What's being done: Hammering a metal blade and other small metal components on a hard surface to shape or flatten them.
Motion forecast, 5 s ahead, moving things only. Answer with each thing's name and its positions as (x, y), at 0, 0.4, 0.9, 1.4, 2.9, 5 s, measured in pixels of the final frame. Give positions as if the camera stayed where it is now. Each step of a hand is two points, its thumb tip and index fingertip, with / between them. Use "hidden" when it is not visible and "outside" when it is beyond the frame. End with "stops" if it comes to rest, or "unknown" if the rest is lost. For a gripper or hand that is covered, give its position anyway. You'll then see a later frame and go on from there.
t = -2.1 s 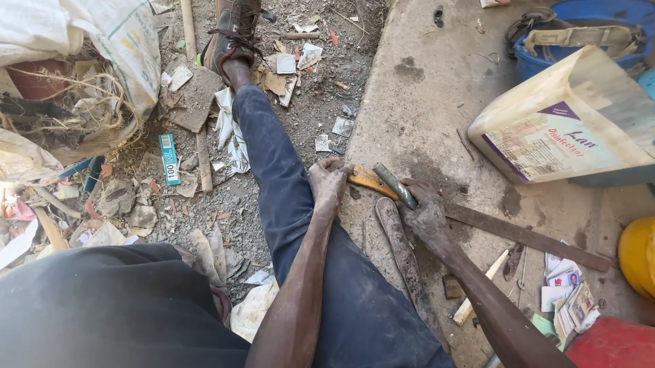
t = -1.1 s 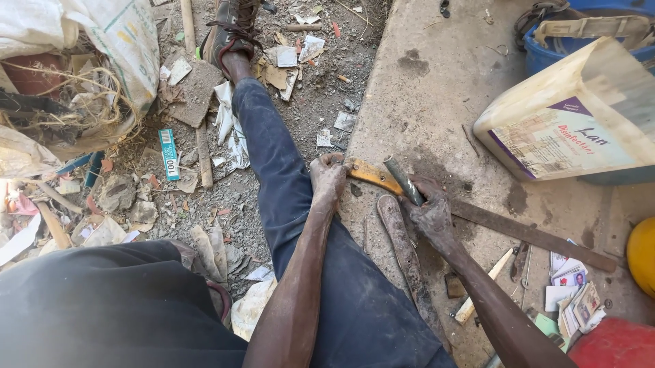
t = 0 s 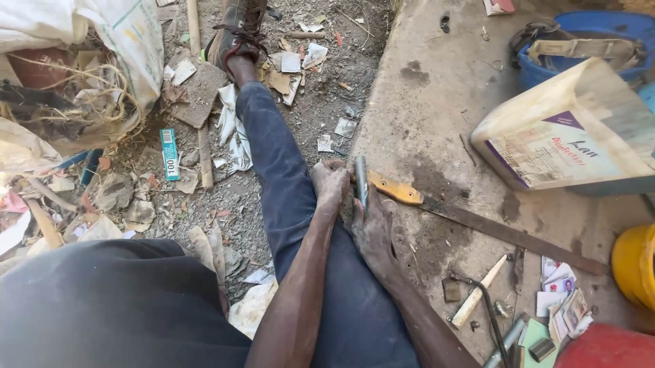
machete with pale wooden handle: (467, 218) (472, 216) (469, 219) (473, 218) (485, 213) (464, 212)
thick metal drill bit: (361, 187) (372, 183) (474, 244) (437, 272) stops
left hand: (347, 175)/(351, 172) (347, 176)/(351, 171) (356, 171)/(347, 170) (342, 162)/(329, 158) (362, 172)/(379, 167) (384, 216)/(389, 209)
right hand: (358, 198)/(370, 181) (363, 200)/(381, 179) (453, 253)/(469, 250) (401, 195)/(403, 180) (400, 222)/(409, 204) (551, 319)/(558, 311)

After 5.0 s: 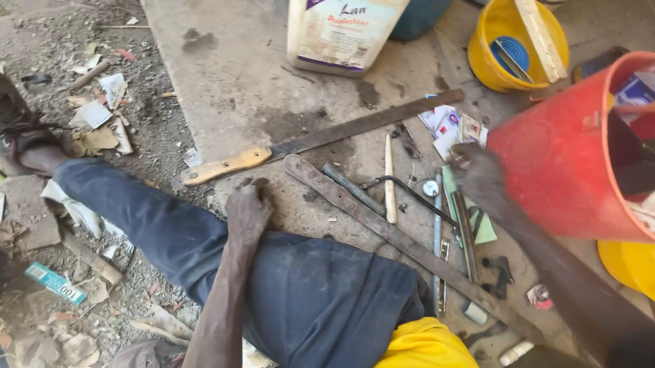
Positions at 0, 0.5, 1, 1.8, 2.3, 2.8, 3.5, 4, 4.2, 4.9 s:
machete with dark brown handle: (411, 246) (411, 246) (418, 256) (422, 276) (425, 271) (432, 273) (427, 267) (427, 274) (427, 272) (407, 258)
black helmet shell: hidden hidden hidden hidden hidden (643, 68) (444, 114) (445, 117) (443, 112) (432, 120)
small orange plastic shard: hidden hidden hidden hidden hidden hidden (442, 90) (437, 99) (435, 91) (408, 111)
round metal shower head: hidden hidden hidden hidden hidden hidden (414, 141) (412, 146) (411, 148) (407, 155)
large flat orange plastic piece: hidden hidden hidden outside outside (588, 63) (571, 32) stops
red plastic bucket: (583, 151) (583, 151) (583, 151) (583, 151) (586, 151) (597, 160) (588, 134) stops
left hand: (267, 193)/(270, 183) (260, 195)/(263, 180) (300, 190)/(315, 169) (295, 218)/(295, 197) (295, 217)/(298, 197) (295, 215)/(295, 195) (297, 220)/(298, 196) (299, 225)/(298, 204) (300, 223)/(298, 203) (384, 153)/(386, 166)

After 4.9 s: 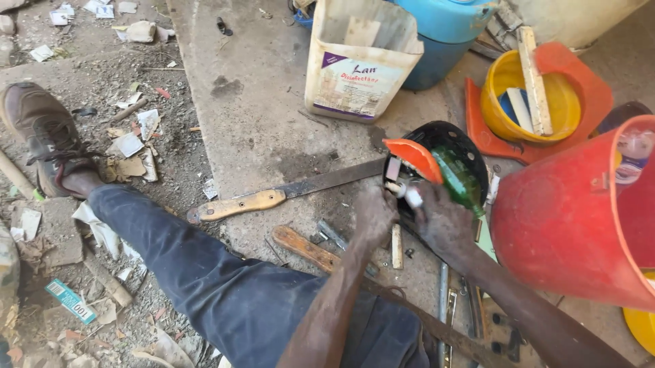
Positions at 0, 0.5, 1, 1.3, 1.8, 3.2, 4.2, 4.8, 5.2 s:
black helmet shell: (438, 169) (434, 167) (425, 168) (426, 171) (419, 171) (429, 171) (433, 169) (428, 157) (415, 169)
small orange plastic shard: (414, 157) (410, 148) (404, 148) (387, 154) (341, 151) stops
green glass bottle: (457, 180) (455, 183) (444, 163) (440, 167) (429, 184) (442, 181) (450, 186) (441, 183) (423, 192)
round metal shower head: (412, 200) (420, 197) (429, 193) (413, 198) (493, 237) hidden (451, 231) stops
small metal rivet: hidden hidden hidden hidden hidden hidden hidden (379, 222) (384, 207)
left hand: (390, 197)/(391, 210) (385, 201)/(388, 211) (382, 198)/(388, 209) (382, 201)/(387, 213) (377, 203)/(378, 212) (386, 193)/(389, 205) (387, 202)/(395, 211) (373, 212)/(376, 204) (382, 217)/(384, 201)
right hand: (422, 205)/(423, 186) (399, 192)/(395, 163) (446, 188)/(446, 169) (426, 198)/(421, 193) (514, 231)/(508, 221) (416, 198)/(413, 195) (416, 193)/(418, 180) (455, 187)/(451, 177) (402, 204)/(394, 206)

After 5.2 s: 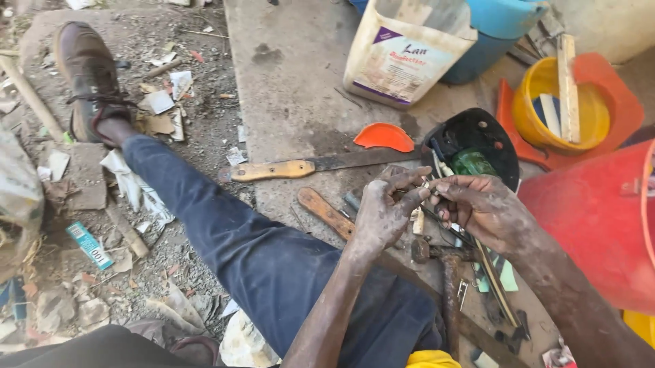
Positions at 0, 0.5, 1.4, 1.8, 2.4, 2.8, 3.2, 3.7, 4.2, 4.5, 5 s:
small metal rivet: (426, 185) (386, 178) (381, 190) (379, 196) (376, 200) (356, 203) (337, 199) (311, 192) (283, 186) (308, 190) (288, 187)
left hand: (426, 192)/(429, 178) (377, 165)/(385, 179) (284, 164)/(284, 157) (383, 199)/(380, 187) (379, 204)/(375, 197) (351, 208)/(345, 193) (309, 191)/(310, 190) (288, 185)/(290, 190) (272, 180)/(287, 180) (298, 185)/(299, 180) (280, 186)/(286, 184)
right hand: (442, 186)/(433, 188) (393, 183)/(392, 169) (461, 159)/(457, 153) (386, 192)/(376, 203) (383, 202)/(374, 197) (374, 204)/(366, 198) (331, 194)/(324, 191) (310, 193)/(304, 189) (312, 184)/(307, 175) (314, 183)/(312, 179) (297, 189)/(292, 180)

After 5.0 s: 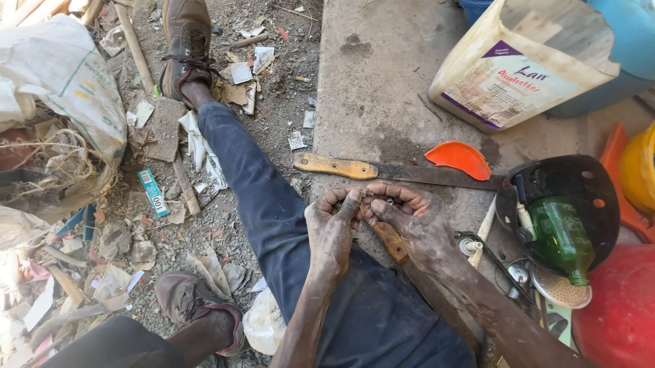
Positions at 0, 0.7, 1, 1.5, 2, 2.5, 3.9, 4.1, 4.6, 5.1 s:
machete with pale wooden handle: (421, 175) (421, 175) (421, 181) (417, 181) (422, 183) (427, 181) (442, 185) (436, 184) (430, 183) (428, 183)
black helmet shell: (558, 212) (558, 212) (558, 212) (569, 206) (569, 220) stops
green glass bottle: (562, 236) (562, 236) (565, 229) (571, 217) (591, 250) stops
left hand: (356, 192)/(362, 190) (370, 193)/(371, 190) (322, 165)/(323, 155) (330, 172)/(336, 163) (336, 173)/(333, 167) (335, 171)/(334, 169) (332, 163)/(328, 157) (322, 162)/(324, 159) (322, 168)/(324, 163) (320, 169)/(321, 169)
right hand: (373, 199)/(369, 187) (372, 199)/(365, 197) (527, 220)/(526, 206) (554, 216)/(568, 201) (358, 181)/(366, 170) (349, 182)/(356, 167) (340, 167)/(337, 147) (336, 176)/(335, 156) (336, 180)/(334, 158) (336, 182)/(333, 163)

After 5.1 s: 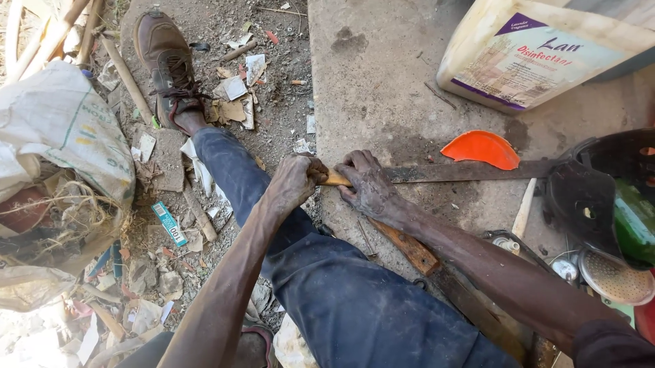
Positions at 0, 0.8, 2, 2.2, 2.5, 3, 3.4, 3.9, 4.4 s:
machete with pale wooden handle: (442, 173) (425, 176) (433, 172) (435, 175) (441, 172) (440, 181) (439, 180) (443, 180) (442, 174)
metal-headed hammer: hidden (562, 350) (509, 283) (403, 227) (369, 186) (335, 199) (331, 205) (351, 188) (351, 189)
left hand: (324, 178)/(326, 177) (322, 183)/(326, 180) (339, 177)/(337, 171) (338, 180)/(337, 172) (338, 181)/(339, 176) (336, 185)/(337, 180) (332, 184)/(333, 182) (336, 181)/(336, 175) (338, 183)/(336, 177)
right hand: (343, 188)/(338, 169) (541, 315)/(547, 299) (496, 306)/(511, 276) (412, 242)/(417, 215) (380, 197)/(395, 184) (359, 189)/(370, 182) (355, 194)/(372, 198) (370, 187)/(381, 189) (370, 193)/(379, 184)

